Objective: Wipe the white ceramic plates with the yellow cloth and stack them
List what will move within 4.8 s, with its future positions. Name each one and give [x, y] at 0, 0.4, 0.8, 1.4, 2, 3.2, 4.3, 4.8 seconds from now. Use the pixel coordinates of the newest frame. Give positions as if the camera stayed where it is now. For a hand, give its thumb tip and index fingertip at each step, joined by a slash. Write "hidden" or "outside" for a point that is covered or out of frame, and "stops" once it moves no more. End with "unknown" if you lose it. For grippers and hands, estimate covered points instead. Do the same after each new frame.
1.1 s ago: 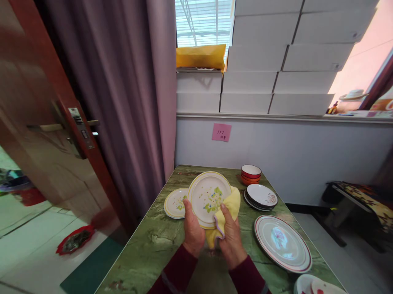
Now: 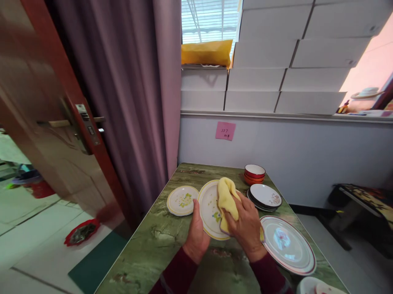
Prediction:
yellow cloth: [228, 201] [211, 220] [210, 223] [209, 219] [232, 215] [233, 204] [216, 206] [229, 203]
yellow-rimmed plate with green flowers: [217, 209] [215, 206] [220, 211] [219, 209] [210, 204] [215, 202] [219, 204] [213, 206]
left hand: [199, 200]/[216, 192] [196, 195]/[212, 192] [198, 198]/[217, 199] [197, 198]/[216, 198] [199, 201]/[202, 195] [202, 194]/[206, 190] [199, 199]/[213, 194] [194, 198]/[209, 192]
right hand: [229, 208]/[232, 194] [215, 229]/[207, 214] [208, 232]/[206, 213] [206, 230]/[205, 215] [236, 200]/[227, 201] [225, 199]/[225, 195] [211, 226]/[223, 198] [221, 215]/[222, 197]

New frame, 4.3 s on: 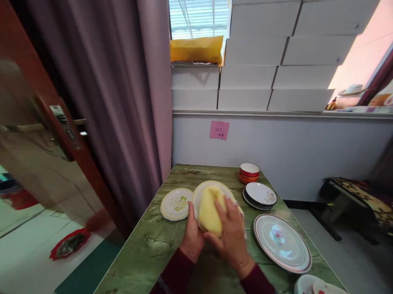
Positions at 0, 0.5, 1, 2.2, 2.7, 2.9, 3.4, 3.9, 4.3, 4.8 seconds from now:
yellow cloth: [211, 211] [225, 206] [228, 207] [233, 203] [226, 210] [213, 219] [213, 228] [212, 240] [225, 221] [227, 216]
yellow-rimmed plate with green flowers: [215, 207] [209, 210] [210, 212] [215, 213] [210, 215] [210, 219] [214, 217] [205, 210] [202, 212] [210, 217]
left hand: [194, 203]/[209, 197] [189, 203]/[204, 196] [193, 203]/[203, 197] [199, 205]/[209, 198] [198, 210]/[204, 202] [200, 213]/[210, 206] [194, 207]/[210, 204] [185, 206]/[203, 201] [184, 206]/[197, 198] [192, 209]/[200, 202]
right hand: [207, 232]/[219, 201] [217, 219]/[218, 201] [224, 201]/[229, 191] [227, 206]/[233, 195] [224, 217]/[234, 203] [208, 227]/[215, 203] [206, 235]/[195, 217] [203, 248]/[196, 226] [217, 227]/[213, 208] [220, 218]/[218, 200]

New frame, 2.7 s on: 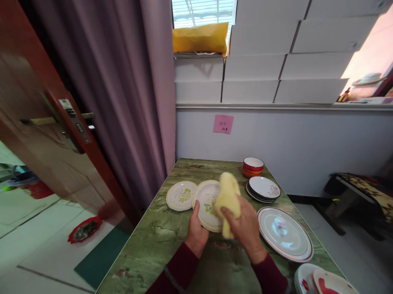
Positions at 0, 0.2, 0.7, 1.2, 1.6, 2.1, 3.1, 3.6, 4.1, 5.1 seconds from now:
yellow cloth: [228, 201] [215, 209] [216, 217] [214, 228] [227, 212] [229, 207] [252, 203] [231, 214] [231, 210] [223, 206]
yellow-rimmed plate with green flowers: [212, 206] [213, 210] [217, 207] [208, 201] [205, 203] [212, 207] [212, 213] [211, 207] [216, 199] [218, 225]
left hand: [201, 201]/[207, 194] [203, 203]/[213, 198] [197, 198]/[212, 196] [188, 197]/[206, 192] [187, 197]/[200, 190] [195, 200]/[203, 193] [193, 199]/[205, 193] [193, 190]/[205, 185] [199, 206]/[200, 197] [203, 204]/[213, 197]
right hand: [226, 208]/[236, 195] [211, 217]/[218, 194] [209, 224]/[198, 207] [205, 235]/[200, 216] [219, 217]/[216, 199] [222, 208]/[220, 192] [253, 189]/[253, 181] [227, 197]/[224, 192] [231, 195]/[231, 194] [202, 212]/[203, 191]

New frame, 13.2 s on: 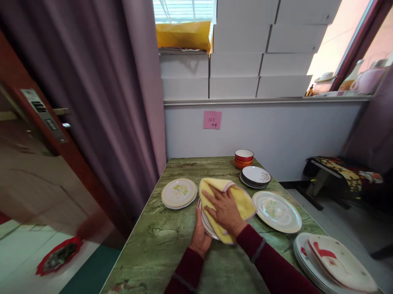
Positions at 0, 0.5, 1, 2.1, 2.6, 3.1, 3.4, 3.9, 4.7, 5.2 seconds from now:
yellow cloth: [227, 206] [219, 213] [234, 207] [215, 236] [217, 219] [232, 221] [217, 221] [227, 212] [237, 213] [209, 229]
red-rimmed plate with red motif: [212, 222] [208, 199] [219, 209] [204, 202] [222, 208] [211, 207] [222, 205] [207, 204] [217, 204] [220, 210]
left hand: [201, 207]/[210, 198] [197, 208]/[211, 201] [201, 207]/[207, 200] [194, 208]/[208, 202] [197, 210]/[211, 203] [191, 210]/[207, 200] [195, 209]/[212, 204] [194, 209]/[205, 199] [194, 210]/[209, 199] [195, 215]/[212, 206]
right hand: [207, 207]/[204, 191] [221, 204]/[222, 202] [231, 199]/[231, 194] [220, 222]/[223, 215] [208, 224]/[204, 208] [224, 217]/[220, 204] [206, 226]/[198, 212] [225, 198]/[232, 188] [234, 203]/[233, 198] [209, 223]/[207, 205]

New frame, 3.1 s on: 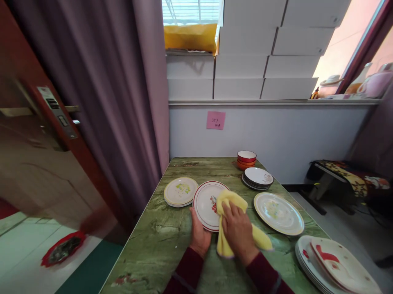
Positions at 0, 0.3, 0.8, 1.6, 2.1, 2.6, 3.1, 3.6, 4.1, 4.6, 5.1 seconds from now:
yellow cloth: [233, 220] [219, 220] [228, 211] [239, 213] [211, 227] [220, 204] [226, 222] [237, 207] [215, 226] [227, 216] [228, 211]
red-rimmed plate with red motif: [212, 206] [224, 204] [209, 202] [219, 203] [221, 209] [217, 212] [214, 206] [223, 213] [219, 209] [210, 206] [211, 208]
left hand: [193, 208]/[209, 199] [197, 208]/[214, 203] [196, 207]/[207, 198] [196, 208]/[211, 198] [197, 213]/[213, 205] [207, 212]/[213, 204] [203, 211]/[215, 205] [203, 206]/[218, 199] [198, 209]/[214, 204] [192, 206]/[206, 196] [192, 207]/[207, 196]
right hand: [225, 216]/[222, 203] [208, 224]/[200, 210] [227, 197]/[234, 188] [236, 202]/[235, 198] [211, 221]/[209, 203] [221, 192]/[224, 179] [231, 212]/[235, 208] [233, 198]/[232, 188] [207, 229]/[204, 211] [221, 214]/[220, 198] [222, 207]/[223, 190]

